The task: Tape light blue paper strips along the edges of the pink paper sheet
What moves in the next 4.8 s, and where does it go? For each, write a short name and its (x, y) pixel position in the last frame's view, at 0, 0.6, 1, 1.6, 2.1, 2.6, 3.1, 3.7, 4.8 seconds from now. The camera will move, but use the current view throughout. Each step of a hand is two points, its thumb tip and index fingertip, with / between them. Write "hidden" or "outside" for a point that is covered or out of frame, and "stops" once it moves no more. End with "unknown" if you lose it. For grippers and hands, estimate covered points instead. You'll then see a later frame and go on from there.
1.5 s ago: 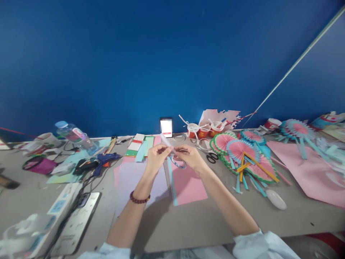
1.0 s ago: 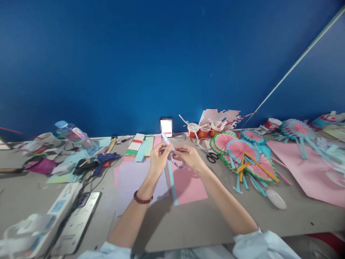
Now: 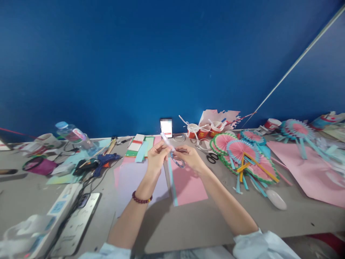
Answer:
thin roll of white tape: (178, 158) (179, 157) (177, 156) (178, 151) (179, 151) (180, 149) (181, 149) (181, 149) (187, 146)
left hand: (172, 146)/(167, 139) (173, 146)/(172, 151) (171, 145)/(171, 147) (170, 145)/(172, 147) (175, 148)/(174, 148) (176, 149)/(175, 147) (177, 149)/(175, 147) (177, 149)/(176, 146) (180, 150)/(176, 144)
right hand: (174, 153)/(175, 151) (174, 151)/(178, 149) (174, 151)/(174, 149) (176, 151)/(176, 145) (178, 150)/(178, 143) (180, 150)/(178, 141) (180, 150)/(178, 142) (181, 150)/(178, 144) (189, 140)/(184, 144)

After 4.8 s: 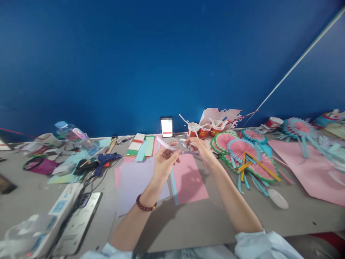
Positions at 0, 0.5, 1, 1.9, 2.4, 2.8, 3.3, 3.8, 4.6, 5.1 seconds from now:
thin roll of white tape: (188, 145) (187, 150) (183, 146) (181, 144) (187, 148) (189, 150) (190, 156) (194, 163) stops
pale lilac paper strip: (169, 147) (170, 146) (167, 144) (171, 147) (176, 152) (166, 146) (163, 145) (163, 145) (170, 149) (168, 148)
left hand: (181, 150)/(177, 143) (177, 147)/(174, 142) (175, 147)/(173, 142) (183, 155)/(183, 146) (183, 155)/(184, 148) (173, 148)/(172, 143) (169, 144)/(168, 145) (167, 144)/(167, 145) (177, 151)/(176, 153) (175, 149)/(176, 153)
right hand: (191, 140)/(186, 144) (183, 150)/(183, 151) (186, 144)/(181, 142) (185, 149)/(179, 138) (183, 148)/(184, 145) (185, 143)/(187, 145) (190, 145)/(190, 145) (189, 150)/(189, 150) (179, 156)/(181, 158) (178, 155)/(181, 157)

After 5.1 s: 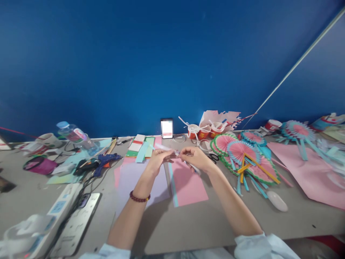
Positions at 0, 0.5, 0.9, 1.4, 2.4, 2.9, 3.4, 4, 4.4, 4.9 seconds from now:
left hand: (175, 150)/(176, 154) (176, 149)/(177, 154) (176, 149)/(177, 154) (175, 149)/(177, 154) (177, 150)/(176, 149) (176, 149)/(175, 150) (176, 149)/(175, 148) (175, 148)/(175, 147) (180, 153)/(178, 152) (178, 154)/(181, 154)

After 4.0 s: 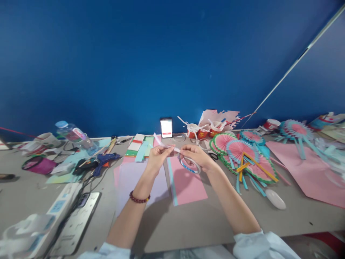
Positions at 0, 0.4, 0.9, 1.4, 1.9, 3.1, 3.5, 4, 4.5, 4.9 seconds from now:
pale lilac paper strip: (164, 145) (172, 145) (173, 145) (174, 145) (174, 145) (170, 147) stops
left hand: (175, 147)/(175, 146) (180, 152)/(178, 151) (177, 153)/(180, 153) (176, 153)/(179, 154) (181, 155)/(181, 153) (174, 146)/(175, 153) (178, 150)/(177, 151) (176, 148)/(176, 152) stops

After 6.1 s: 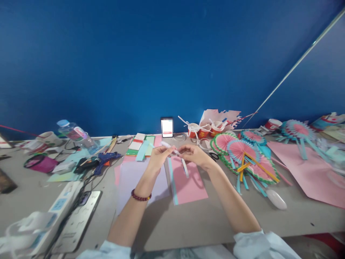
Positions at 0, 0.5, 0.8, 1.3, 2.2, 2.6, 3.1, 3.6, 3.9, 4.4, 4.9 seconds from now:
thin roll of white tape: (184, 166) (184, 165) (183, 164) (183, 163) (181, 160) (182, 157) (180, 156) (178, 152) (180, 149) (179, 153) (180, 153)
left hand: (176, 147)/(176, 151) (177, 148)/(180, 149) (178, 151)/(177, 153) (177, 149)/(176, 152) (176, 146)/(175, 149) (175, 145)/(173, 149) (171, 142)/(170, 146) (173, 144)/(167, 143) (176, 147)/(173, 147) (176, 148)/(175, 149) (179, 148)/(176, 150)
right hand: (178, 156)/(178, 152) (179, 157)/(179, 154) (179, 156)/(180, 152) (182, 157)/(179, 149) (179, 156)/(178, 148) (180, 154)/(180, 144) (177, 151)/(179, 148) (177, 152)/(176, 148) (178, 152)/(176, 147) (178, 152)/(176, 151) (181, 152)/(177, 152)

